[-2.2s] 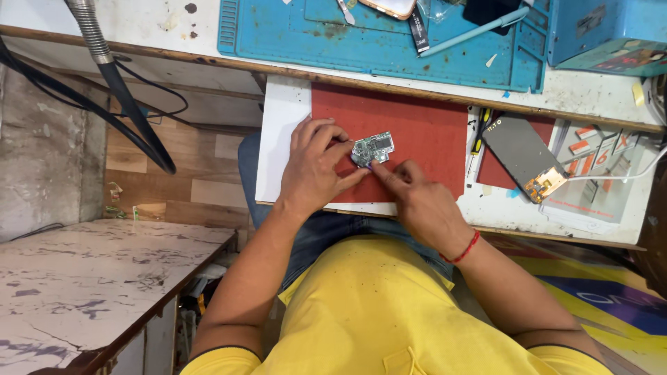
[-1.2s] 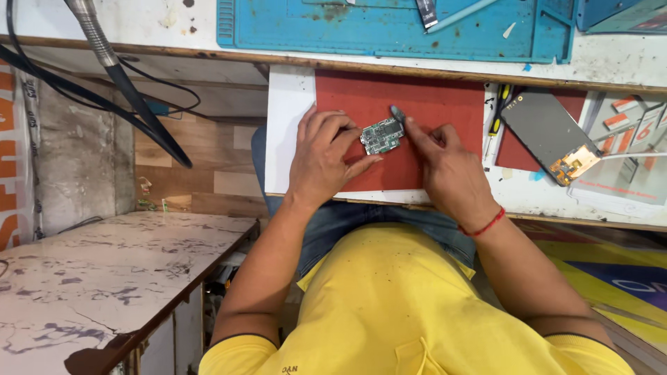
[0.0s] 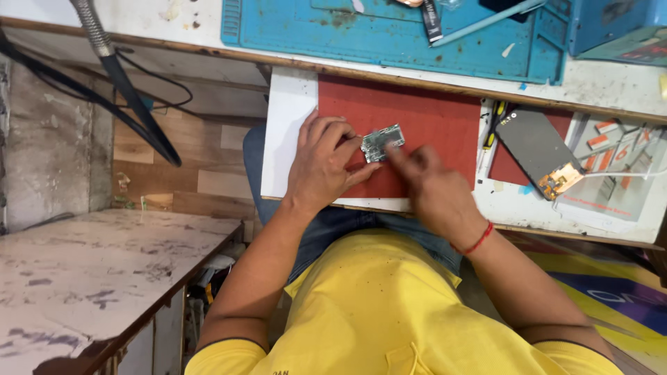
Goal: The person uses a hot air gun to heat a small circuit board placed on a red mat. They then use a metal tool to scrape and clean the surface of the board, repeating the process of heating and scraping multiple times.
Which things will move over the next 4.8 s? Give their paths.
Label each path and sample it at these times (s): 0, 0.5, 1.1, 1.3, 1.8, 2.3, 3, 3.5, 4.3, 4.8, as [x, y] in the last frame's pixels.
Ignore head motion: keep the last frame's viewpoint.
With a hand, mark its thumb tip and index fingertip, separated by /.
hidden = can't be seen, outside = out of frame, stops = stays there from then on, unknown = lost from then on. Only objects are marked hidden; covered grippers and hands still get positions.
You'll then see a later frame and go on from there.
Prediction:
small purple cleaning brush: [387, 147] [379, 161] [389, 140] [390, 135] [382, 155] [381, 156] [391, 122] [369, 159] [374, 149] [380, 149]
right hand: [420, 180]/[393, 144] [417, 179]/[393, 148] [417, 178]/[391, 147] [420, 181]/[394, 148] [416, 186]/[391, 151] [414, 187]/[392, 147] [413, 183]/[394, 142] [397, 185]/[378, 150] [410, 176]/[387, 143] [411, 180]/[389, 146]

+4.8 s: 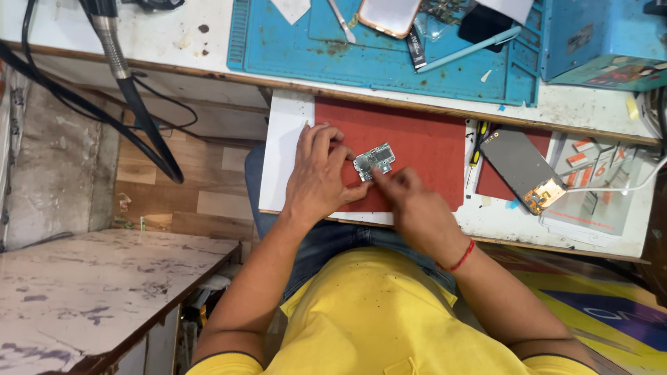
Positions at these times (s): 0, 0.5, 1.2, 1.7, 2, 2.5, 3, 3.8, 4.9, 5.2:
small purple cleaning brush: [373, 168] [379, 164] [371, 172] [372, 167] [384, 151] [383, 156] [385, 156] [384, 151] [373, 167] [373, 166]

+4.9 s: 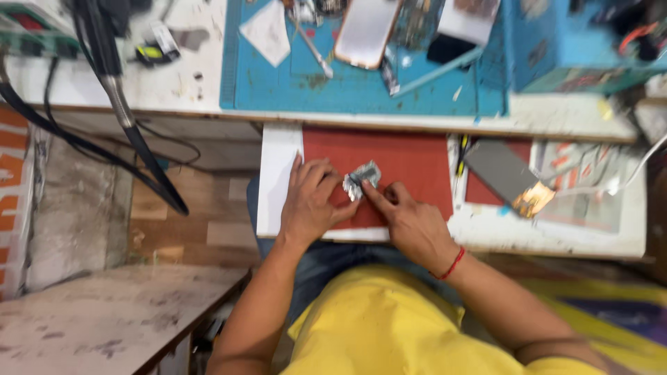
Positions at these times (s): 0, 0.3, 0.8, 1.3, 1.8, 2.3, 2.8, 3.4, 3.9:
small green circuit board: [362, 180] [360, 176] [360, 175] [357, 174] [358, 174] [355, 176] [355, 178] [356, 193] [362, 181]
small purple cleaning brush: [361, 183] [360, 183] [363, 178] [363, 182] [362, 178] [363, 165] [369, 163] [357, 205] [357, 193]
right hand: [398, 204]/[372, 172] [398, 205]/[371, 175] [393, 205]/[369, 176] [392, 204]/[369, 177] [391, 204]/[367, 177] [391, 200]/[366, 176] [393, 201]/[371, 174] [392, 221]/[369, 191] [388, 211]/[370, 184]

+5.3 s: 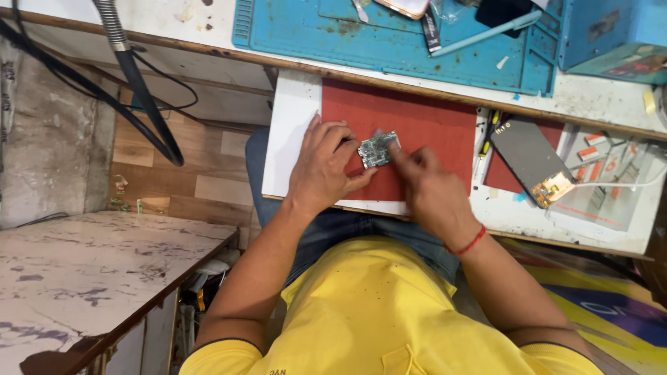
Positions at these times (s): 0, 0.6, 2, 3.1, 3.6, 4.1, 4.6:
small green circuit board: [379, 149] [380, 147] [371, 161] [377, 145] [376, 149] [375, 140] [366, 147]
small purple cleaning brush: [385, 141] [380, 158] [389, 147] [390, 143] [384, 133] [391, 129] [394, 131]

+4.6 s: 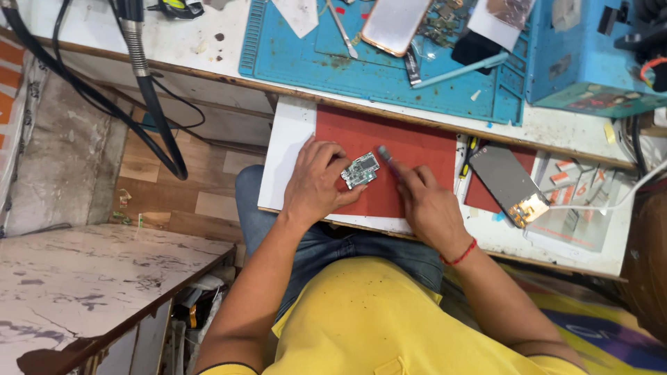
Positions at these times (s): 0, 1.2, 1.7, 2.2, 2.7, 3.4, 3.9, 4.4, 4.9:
small purple cleaning brush: [387, 156] [382, 157] [380, 154] [377, 152] [376, 173] [367, 182] [374, 186] [376, 169] [375, 167]

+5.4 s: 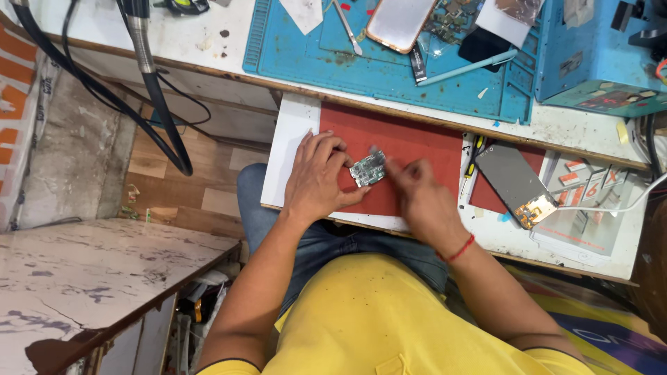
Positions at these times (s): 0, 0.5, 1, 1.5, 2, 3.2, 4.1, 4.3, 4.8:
small purple cleaning brush: [380, 157] [382, 158] [377, 157] [381, 160] [385, 156] [375, 163] [367, 168] [360, 157] [381, 152]
right hand: [402, 197]/[384, 165] [405, 194]/[385, 164] [402, 192]/[382, 164] [404, 194]/[386, 165] [406, 193]/[388, 163] [401, 196]/[380, 167] [390, 207]/[375, 170] [388, 203]/[373, 169] [400, 192]/[380, 162]

